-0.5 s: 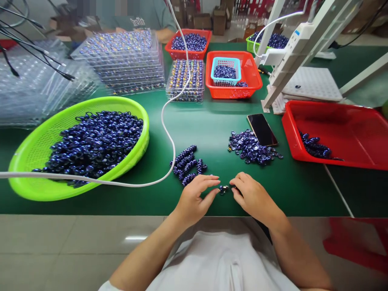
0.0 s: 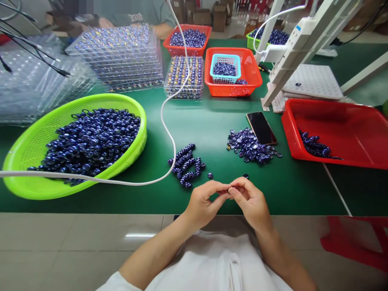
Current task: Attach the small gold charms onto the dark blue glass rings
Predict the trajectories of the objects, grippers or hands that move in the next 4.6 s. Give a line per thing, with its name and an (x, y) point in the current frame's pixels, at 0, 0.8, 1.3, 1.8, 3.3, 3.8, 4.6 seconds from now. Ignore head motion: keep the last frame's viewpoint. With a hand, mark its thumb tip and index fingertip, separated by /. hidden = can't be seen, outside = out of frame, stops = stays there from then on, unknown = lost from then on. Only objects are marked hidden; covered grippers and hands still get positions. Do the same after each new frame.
dark blue glass ring: (210, 175) (210, 175) (210, 175) hidden (224, 183) (229, 189) (228, 192)
small gold charm: hidden (228, 199) (231, 199) (231, 199) (227, 199) (231, 189) (228, 190)
left hand: (230, 195)/(233, 190) (229, 203)/(229, 197) (217, 190)/(220, 185) (211, 177)/(211, 180) (226, 189)/(225, 181) (230, 195)/(230, 187) (228, 196)/(233, 189)
right hand: (231, 189)/(230, 188) (233, 201)/(232, 201) (236, 200)/(235, 203) (237, 200)/(236, 202) (233, 201)/(230, 203) (233, 189)/(233, 194) (229, 190)/(234, 194)

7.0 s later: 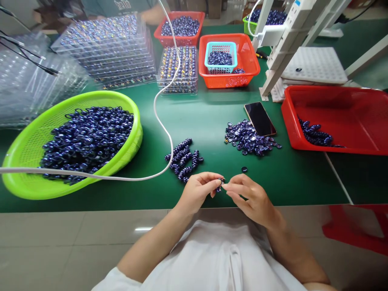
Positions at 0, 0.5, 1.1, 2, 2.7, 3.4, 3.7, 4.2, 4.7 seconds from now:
dark blue glass ring: (219, 188) (227, 192) (226, 188) (224, 190) (228, 191) (229, 195) (224, 186) (225, 186) (222, 185)
small gold charm: (222, 183) (227, 185) (230, 187) (227, 186) (231, 186) (230, 189) (225, 181) hidden hidden
dark blue round cap: (244, 169) (244, 169) (244, 169) (244, 169) (244, 169) (244, 169) (244, 170) (227, 180) (226, 180)
left hand: (223, 181)/(224, 180) (226, 184)/(228, 182) (225, 185)/(227, 181) (223, 188)/(229, 182) (227, 188)/(229, 185) (226, 189)/(229, 188) (223, 181)/(223, 180) (225, 181)/(226, 177) (223, 182)/(223, 177)
right hand: (233, 193)/(222, 189) (233, 192)/(228, 188) (235, 188)/(230, 184) (232, 188)/(228, 186) (235, 186)/(232, 188) (239, 185)/(235, 187) (248, 172)/(244, 168) (230, 183)/(229, 182) (229, 186)/(229, 184)

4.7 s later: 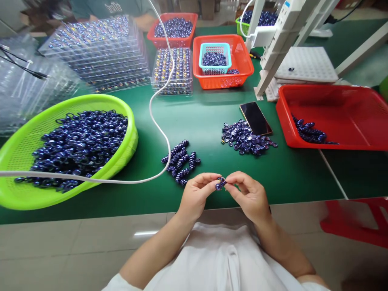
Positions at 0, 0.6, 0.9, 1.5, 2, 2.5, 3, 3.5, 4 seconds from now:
dark blue glass ring: (219, 186) (225, 186) (225, 190) (225, 191) (224, 193) (226, 189) (222, 195) (216, 195) (202, 196)
dark blue round cap: (223, 181) (224, 182) (223, 185) (225, 185) (226, 185) (228, 188) hidden hidden hidden
left hand: (220, 183)/(220, 179) (221, 190)/(225, 183) (221, 189)/(222, 185) (221, 189)/(225, 186) (225, 187)/(226, 186) (228, 197)/(223, 184) (229, 201)/(230, 190) (225, 206)/(223, 188) (206, 208)/(199, 204)
right hand: (226, 187)/(227, 185) (227, 186)/(225, 182) (225, 187)/(222, 183) (227, 186)/(223, 184) (230, 188)/(225, 182) (228, 191)/(224, 190) (224, 199)/(218, 195) (219, 199)/(212, 195) (208, 200)/(198, 191)

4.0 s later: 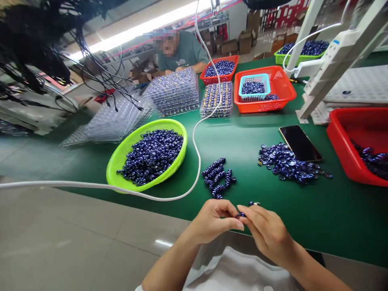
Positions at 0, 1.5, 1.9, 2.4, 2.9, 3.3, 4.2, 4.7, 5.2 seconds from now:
dark blue glass ring: (242, 215) (257, 217) (259, 227) hidden hidden hidden hidden hidden (248, 196)
left hand: (246, 229)/(238, 223) (265, 210)/(267, 208) (264, 220)/(265, 217) (263, 213)/(261, 209) (261, 208)/(260, 206) (262, 209)/(261, 208) (235, 181)/(237, 183) (233, 187)/(235, 190) (244, 198)/(247, 199)
right hand: (247, 220)/(238, 209) (270, 214)/(267, 211) (268, 218)/(265, 213) (263, 218)/(263, 211) (267, 213)/(264, 210) (269, 215)/(265, 209) (270, 213)/(269, 216) (269, 212)/(268, 214) (269, 209)/(267, 211)

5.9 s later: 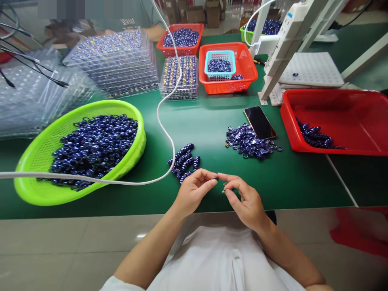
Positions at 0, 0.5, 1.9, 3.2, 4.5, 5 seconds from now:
dark blue glass ring: (216, 177) (218, 180) (219, 184) (226, 193) (233, 195) (228, 196)
left hand: (215, 181)/(214, 180) (220, 183)/(221, 175) (220, 185)/(221, 180) (229, 190)/(230, 187) stops
right hand: (227, 191)/(225, 191) (228, 196)/(226, 198) (225, 185)/(225, 186) (230, 188)/(232, 190) (236, 195)/(232, 192) (234, 194)/(228, 193)

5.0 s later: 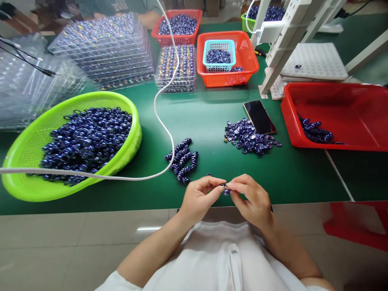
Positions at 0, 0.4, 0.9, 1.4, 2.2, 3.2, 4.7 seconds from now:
dark blue glass ring: (226, 192) (225, 192) (226, 191) (225, 190) (225, 184) (224, 183) (224, 187)
small gold charm: (226, 186) (225, 186) (228, 187) (227, 186) (226, 180) (226, 178) hidden
dark blue round cap: hidden hidden hidden hidden (250, 160) (250, 174) (226, 182)
left hand: (227, 187)/(226, 185) (223, 188)/(226, 186) (222, 188)/(225, 184) (223, 188)/(225, 186) (224, 180)/(225, 180) (225, 179)/(225, 178) (223, 183)/(225, 179)
right hand: (233, 190)/(227, 188) (232, 191)/(225, 188) (230, 186)/(228, 187) (229, 185)/(227, 188) (252, 166)/(250, 163) (255, 169)/(248, 165) (229, 186)/(228, 183)

